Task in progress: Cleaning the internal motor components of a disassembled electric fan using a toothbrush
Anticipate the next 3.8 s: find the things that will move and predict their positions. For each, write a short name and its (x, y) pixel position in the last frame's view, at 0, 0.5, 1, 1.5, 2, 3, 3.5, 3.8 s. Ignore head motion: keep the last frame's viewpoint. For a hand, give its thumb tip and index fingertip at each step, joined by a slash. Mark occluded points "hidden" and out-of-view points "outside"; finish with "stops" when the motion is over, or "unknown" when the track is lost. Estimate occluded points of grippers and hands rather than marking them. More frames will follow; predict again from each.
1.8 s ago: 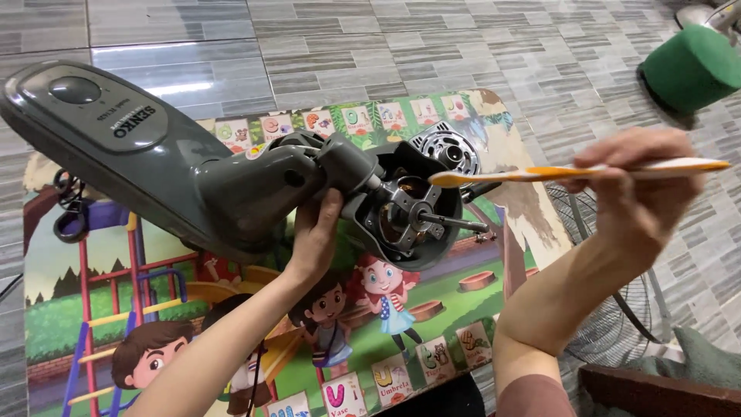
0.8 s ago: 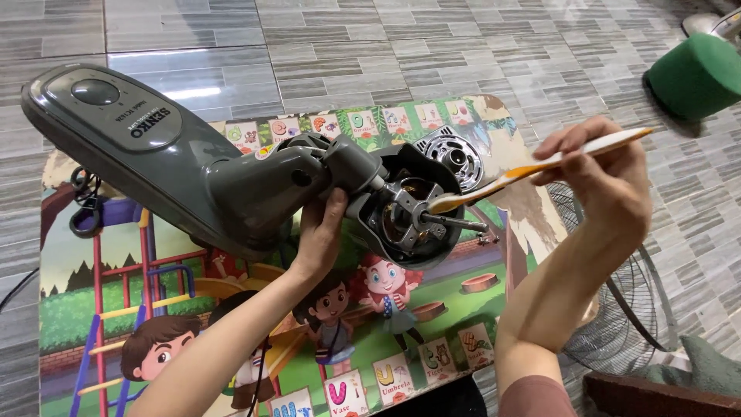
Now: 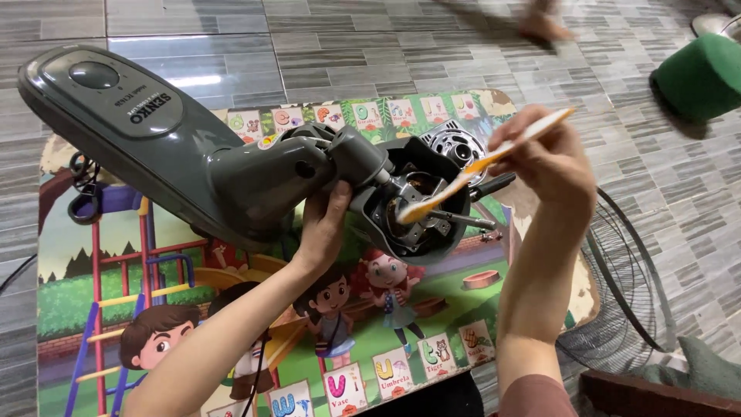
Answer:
orange and white toothbrush: (486, 161) (500, 150) (476, 155) (535, 153) (560, 167) (583, 190) (560, 175) (511, 152)
left hand: (346, 185)/(345, 164) (346, 190)/(351, 170) (346, 190)/(354, 173) (347, 190)/(355, 175) (345, 191)/(352, 176) (343, 190)/(346, 174) (340, 191)/(341, 173) (344, 188)/(341, 170)
right hand: (514, 137)/(515, 132) (538, 137)/(532, 127) (508, 150)/(507, 135) (561, 155)/(570, 136) (588, 166)/(595, 157) (613, 197)/(607, 182) (575, 188)/(576, 165) (530, 142)/(522, 134)

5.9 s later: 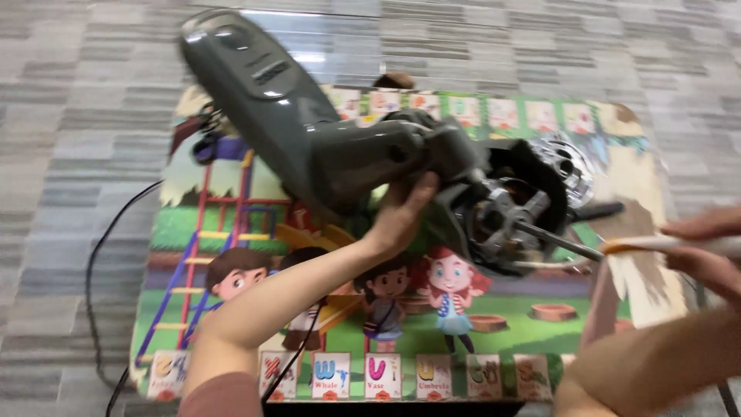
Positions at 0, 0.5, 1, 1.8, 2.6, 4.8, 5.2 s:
gray electric fan body: (345, 156) (333, 160) (335, 164) (346, 156) (331, 163) (338, 166) (343, 160)
orange and white toothbrush: (637, 244) (589, 252) (549, 258) (538, 284) (500, 239) hidden (633, 211)
left hand: (428, 183)/(434, 169) (429, 176)/(429, 159) (437, 210)/(438, 177) (443, 214)/(437, 183) (439, 217)/(434, 179) (438, 223)/(438, 193) (433, 220)/(427, 181)

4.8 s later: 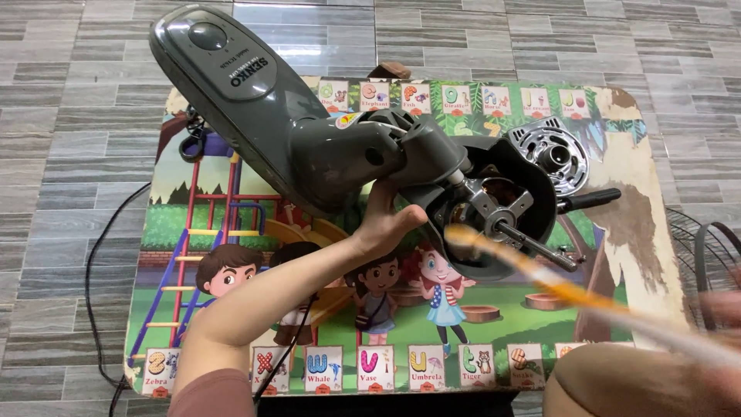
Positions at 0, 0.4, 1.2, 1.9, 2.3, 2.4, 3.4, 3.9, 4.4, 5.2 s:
gray electric fan body: (324, 156) (330, 150) (338, 151) (350, 151) (352, 154) (353, 153) (340, 148) (337, 154) (329, 153) (329, 154)
orange and white toothbrush: hidden (632, 202) (547, 193) (551, 217) (569, 229) (587, 243) (586, 265) (540, 278) (506, 260) (485, 295)
left hand: (427, 214)/(430, 181) (421, 211)/(421, 169) (410, 188)/(437, 156) (426, 206)/(451, 169) (433, 215)/(457, 175) (431, 211)/(456, 173) (412, 187)/(440, 159) (417, 191)/(441, 160) (416, 194)/(433, 170) (423, 195)/(428, 181)

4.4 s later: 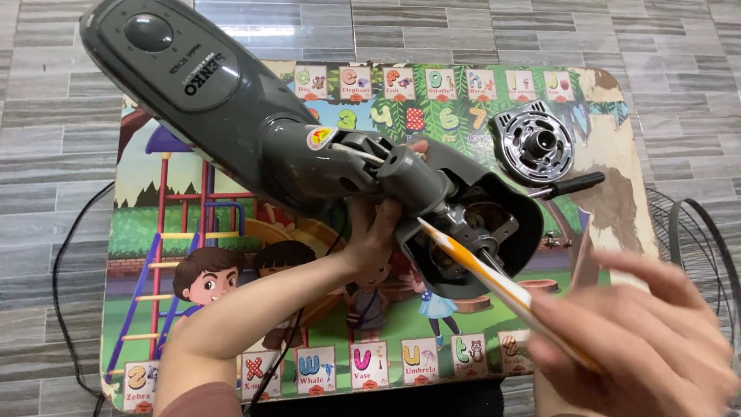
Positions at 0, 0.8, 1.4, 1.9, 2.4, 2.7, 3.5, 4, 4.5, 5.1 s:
orange and white toothbrush: (498, 284) (473, 305) (498, 300) (551, 328) (529, 354) (554, 335) (698, 248) (731, 213) (661, 279) (647, 298)
left hand: (398, 201)/(416, 171) (406, 199)/(411, 181) (403, 200)/(415, 184) (398, 195)/(411, 189) (398, 196)/(409, 190) (393, 188)/(403, 165) (387, 168)/(407, 158) (389, 172)/(395, 149) (394, 183)/(400, 154) (399, 185)/(411, 167)
right hand: (526, 327)/(541, 302) (516, 389)/(516, 383) (532, 356)/(537, 328) outside/(672, 400) outside outside/(637, 395) (738, 274)/outside outside (724, 263)/outside (669, 296)/(658, 259)

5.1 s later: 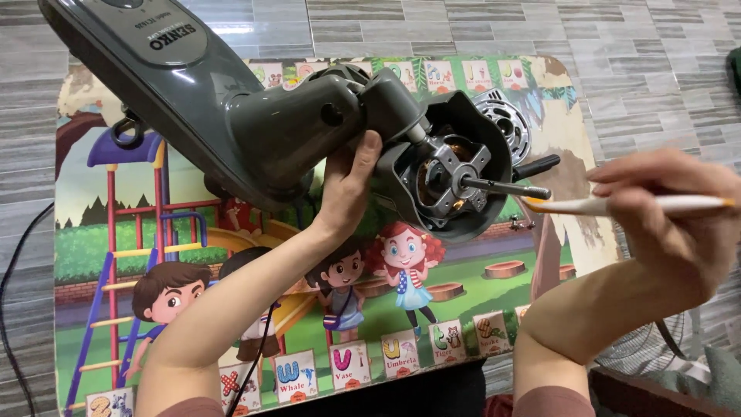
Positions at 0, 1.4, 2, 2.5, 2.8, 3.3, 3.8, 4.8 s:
orange and white toothbrush: (602, 206) (591, 227) (598, 170) (603, 146) (603, 166) (595, 152) (547, 146) (560, 146)
right hand: (620, 196)/(605, 174) (597, 252)/(611, 225) (686, 190)/(678, 171) (689, 158)/(666, 164) (682, 158)/(660, 170) (672, 160)/(661, 152) (614, 141)/(607, 125) (627, 136)/(624, 129)

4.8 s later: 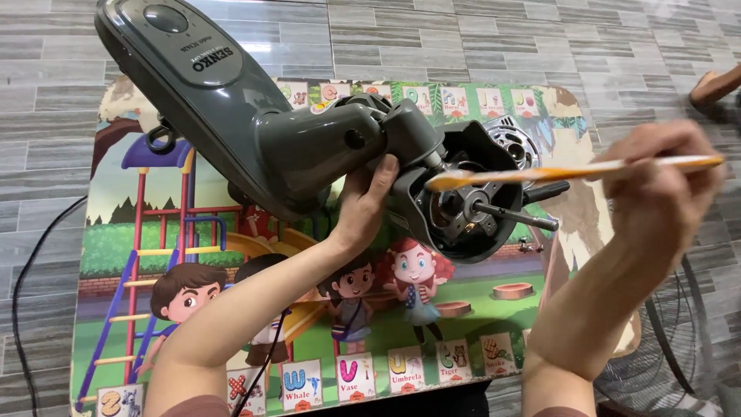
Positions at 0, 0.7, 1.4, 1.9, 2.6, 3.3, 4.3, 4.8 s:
orange and white toothbrush: (573, 171) (590, 183) (629, 210) (617, 194) (643, 182) (637, 175) (640, 184) (662, 258)
right hand: (639, 165)/(635, 158) (690, 189)/(686, 167) (695, 220)/(697, 199) (659, 205)/(689, 212) (731, 193)/(720, 170) (720, 167)/(702, 155) (709, 167)/(695, 166) outside

